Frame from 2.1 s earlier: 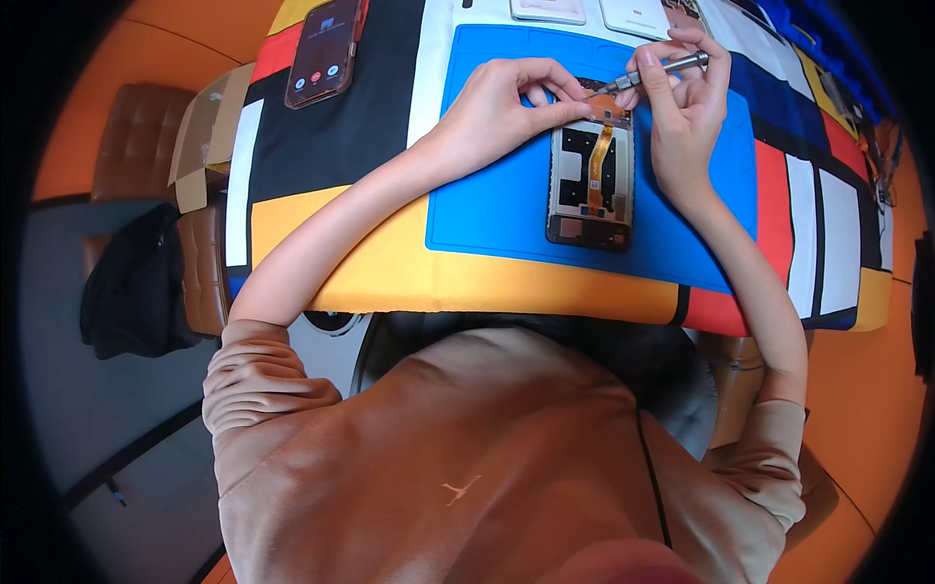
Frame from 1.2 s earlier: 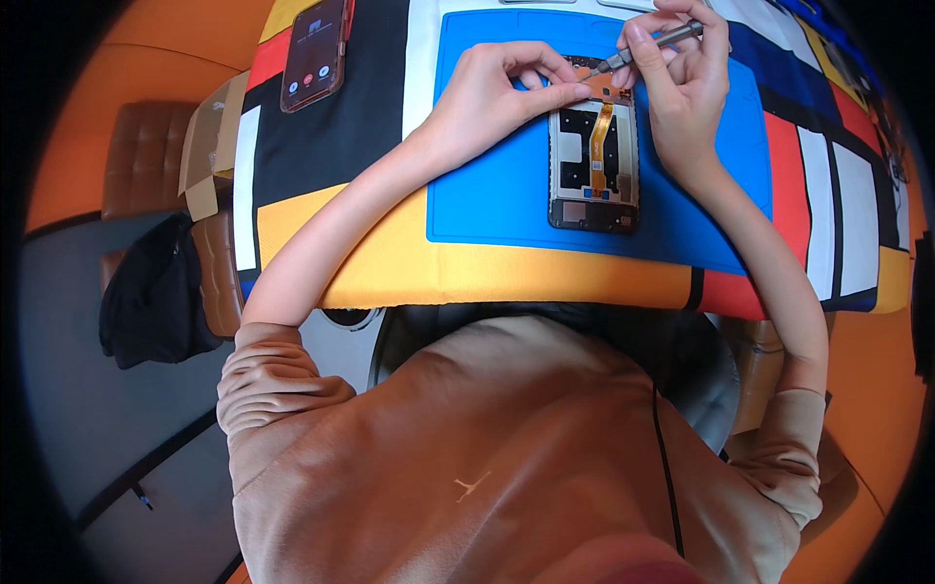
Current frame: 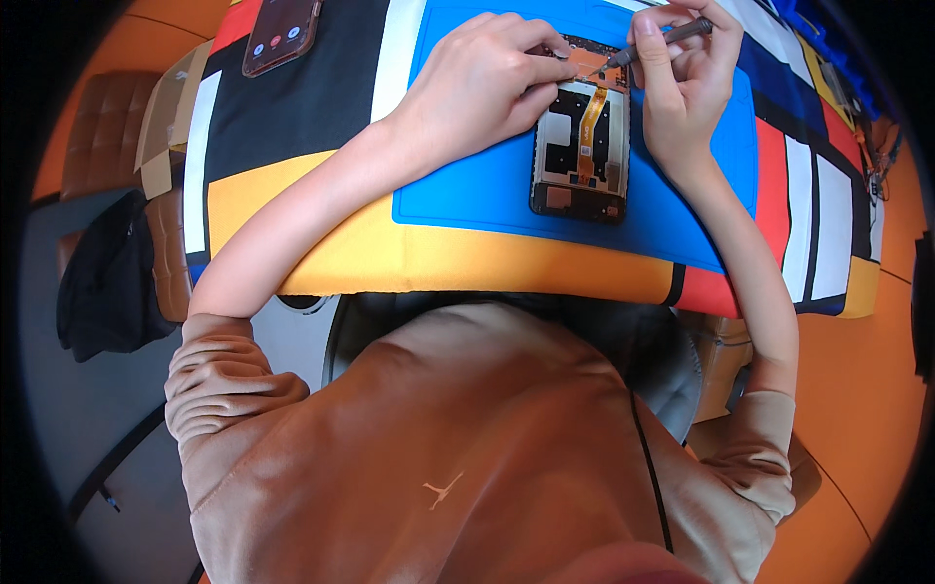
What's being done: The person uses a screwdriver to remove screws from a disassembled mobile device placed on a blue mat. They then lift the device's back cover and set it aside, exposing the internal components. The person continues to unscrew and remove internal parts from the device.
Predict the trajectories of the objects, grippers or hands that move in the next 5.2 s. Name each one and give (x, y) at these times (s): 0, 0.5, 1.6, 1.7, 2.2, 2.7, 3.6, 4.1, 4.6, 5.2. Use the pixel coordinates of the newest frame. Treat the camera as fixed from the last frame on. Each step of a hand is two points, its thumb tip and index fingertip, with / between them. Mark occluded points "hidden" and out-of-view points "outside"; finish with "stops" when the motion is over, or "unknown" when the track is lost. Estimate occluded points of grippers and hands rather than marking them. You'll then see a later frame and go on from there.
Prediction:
left hand: (560, 80)/(571, 66) (559, 82)/(573, 70) (549, 98)/(579, 74) (556, 98)/(583, 75) (579, 95)/(567, 73) (575, 94)/(566, 78) (576, 95)/(571, 80) (572, 94)/(577, 70) (565, 94)/(567, 78) (564, 94)/(564, 79)
right hand: (643, 23)/(668, 0) (623, 30)/(640, 10) (630, 51)/(641, 5) (629, 49)/(643, 5) (644, 46)/(680, 3) (642, 49)/(669, 7) (635, 51)/(664, 10) (641, 44)/(671, 4) (634, 42)/(660, 5) unknown

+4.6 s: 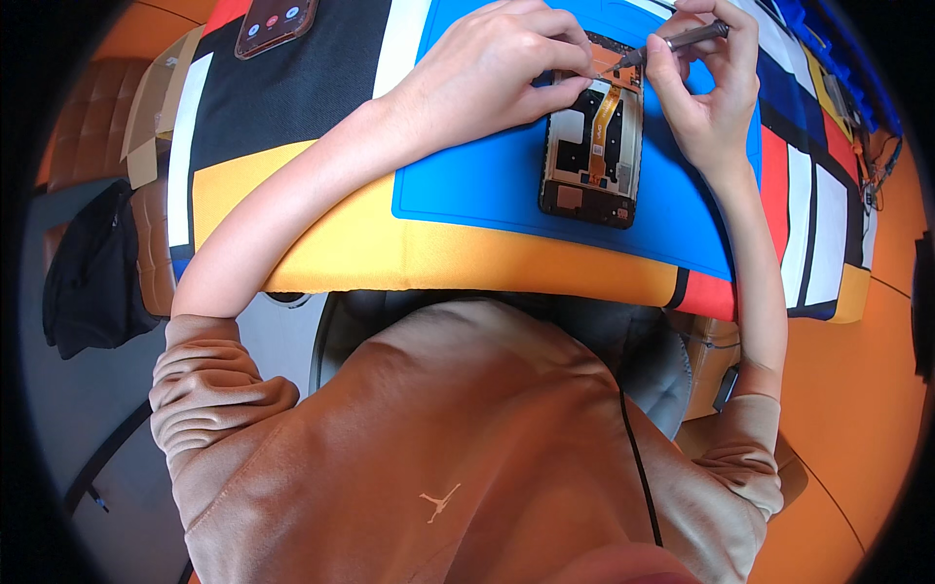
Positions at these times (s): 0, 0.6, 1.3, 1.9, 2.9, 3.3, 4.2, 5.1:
silver precision screwdriver: (669, 47) (668, 47) (667, 48) (662, 49) (647, 35) (643, 38) (644, 26) (647, 21)
left hand: (576, 90)/(578, 74) (575, 90)/(575, 75) (575, 89)/(575, 74) (575, 89)/(577, 75) (568, 85)/(581, 69) (564, 91)/(581, 75) (557, 74)/(574, 57) (526, 34)/(559, 27)

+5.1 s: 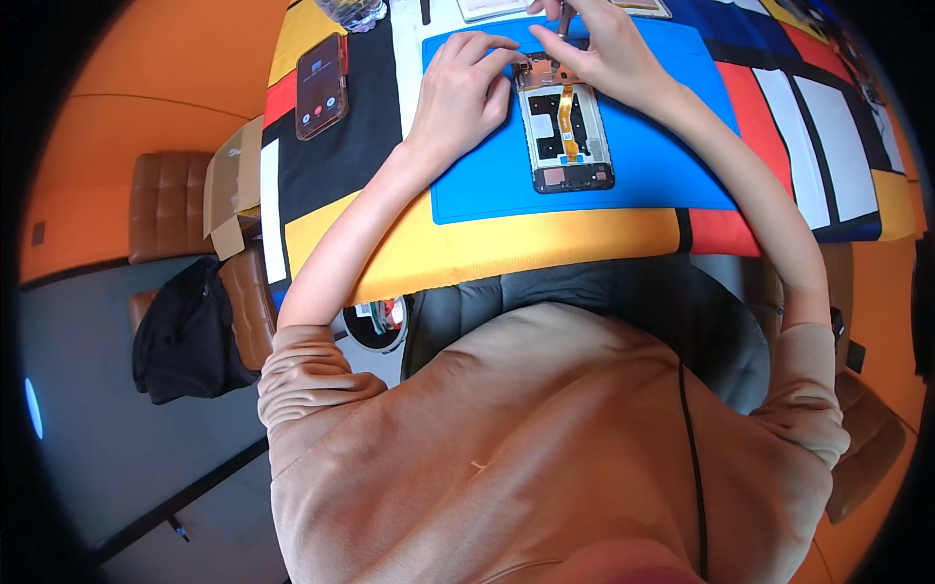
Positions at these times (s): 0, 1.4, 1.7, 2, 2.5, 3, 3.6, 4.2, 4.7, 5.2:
silver precision screwdriver: (564, 26) outside outside (612, 20) (596, 42) stops
left hand: (497, 74)/(517, 60) (515, 80)/(536, 59) (516, 76)/(531, 55) (553, 88)/(544, 52) (559, 98)/(549, 85) (555, 97)/(544, 89) stops
right hand: (546, 39)/(533, 5) outside outside outside (594, 19)/(599, 6) (586, 25)/(593, 7) (579, 28)/(595, 14) stops

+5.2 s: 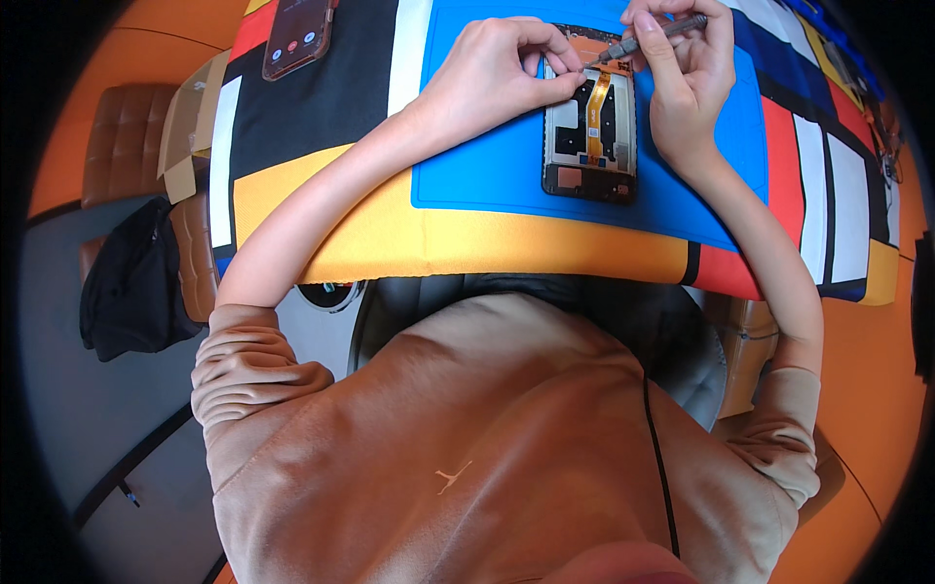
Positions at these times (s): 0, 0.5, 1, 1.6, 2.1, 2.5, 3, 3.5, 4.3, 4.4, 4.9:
silver precision screwdriver: (649, 38) (648, 36) (671, 21) (691, 10) (690, 12) (704, 10) (706, 17) (689, 32) (676, 33) (671, 33) (653, 15)
disassembled phone with orange ribbon cable: (590, 114) (590, 114) (590, 114) (590, 114) (577, 112) (553, 78) (544, 70) (533, 90) stops
left hand: (575, 80)/(573, 68) (570, 84)/(569, 67) (507, 106)/(606, 39) (537, 62)/(606, 22) (582, 71)/(572, 24) (515, 54)/outside (600, 115)/(580, 24) (595, 132)/(628, 76) (583, 130)/(625, 81) stops
right hand: (643, 20)/(663, 10) (632, 17)/(652, 7) outside outside outside outside outside (687, 12)/(700, 3) (667, 13)/(681, 2) (656, 15)/(667, 4) (637, 8)/outside

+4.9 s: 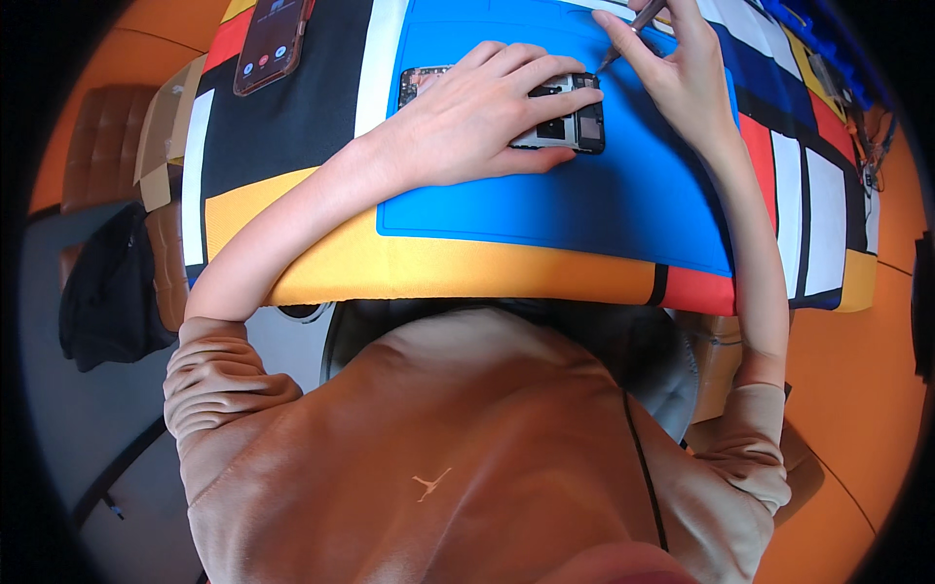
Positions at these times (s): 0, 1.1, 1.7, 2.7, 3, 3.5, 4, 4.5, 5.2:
silver precision screwdriver: (631, 32) (631, 34) (635, 33) (629, 36) (629, 36) (632, 35) (631, 32) (705, 26) (693, 30)
left hand: (556, 145)/(602, 98) (558, 145)/(600, 96) (558, 145)/(603, 96) (561, 152)/(594, 97) (555, 146)/(594, 96) (552, 147)/(592, 96) (551, 147)/(589, 98) (554, 149)/(590, 82) (549, 150)/(595, 84)
right hand: (616, 25)/(637, 9) (626, 34)/(647, 26) (631, 22)/(662, 21) (630, 24)/(640, 14) (626, 23)/outside (619, 28)/outside (610, 14)/outside (718, 9)/(720, 7) (699, 14)/(706, 7)

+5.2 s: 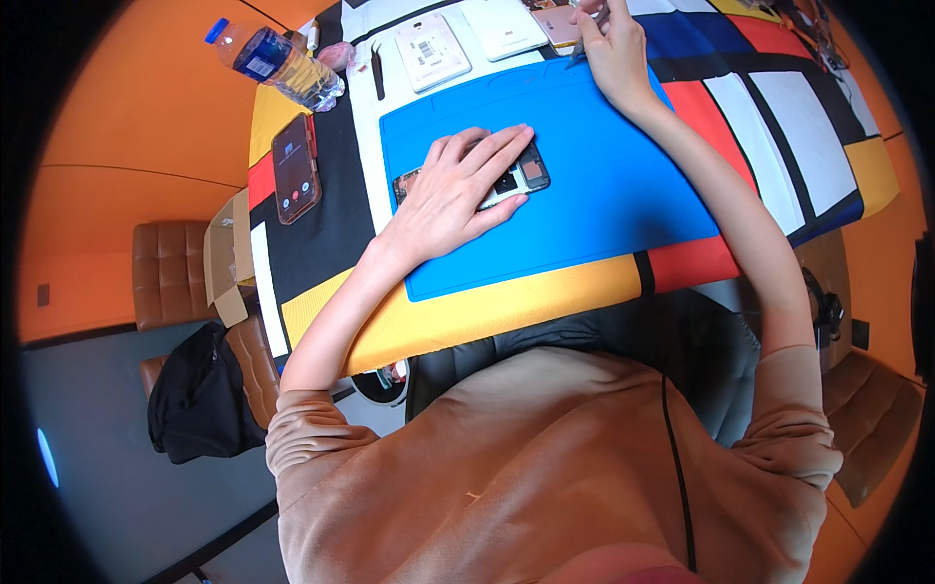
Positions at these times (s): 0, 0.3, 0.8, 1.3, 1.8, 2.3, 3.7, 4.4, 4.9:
silver precision screwdriver: (592, 35) (595, 29) (543, 72) (532, 90) (531, 92) (557, 83) (551, 89) (529, 94) (528, 91)
left hand: (521, 199)/(530, 131) (525, 199)/(528, 129) (494, 152)/(493, 131) (498, 156)/(495, 148) (496, 158)/(495, 150) (509, 179)/(514, 139) (521, 193)/(532, 155) stops
right hand: (587, 17)/(589, 8) (591, 13)/(592, 6) (529, 48)/(537, 38) (514, 75)/(526, 61) (511, 82)/(524, 65) (538, 64)/(542, 58) (533, 64)/(537, 61) (516, 90)/(510, 76) (509, 103)/(516, 82)

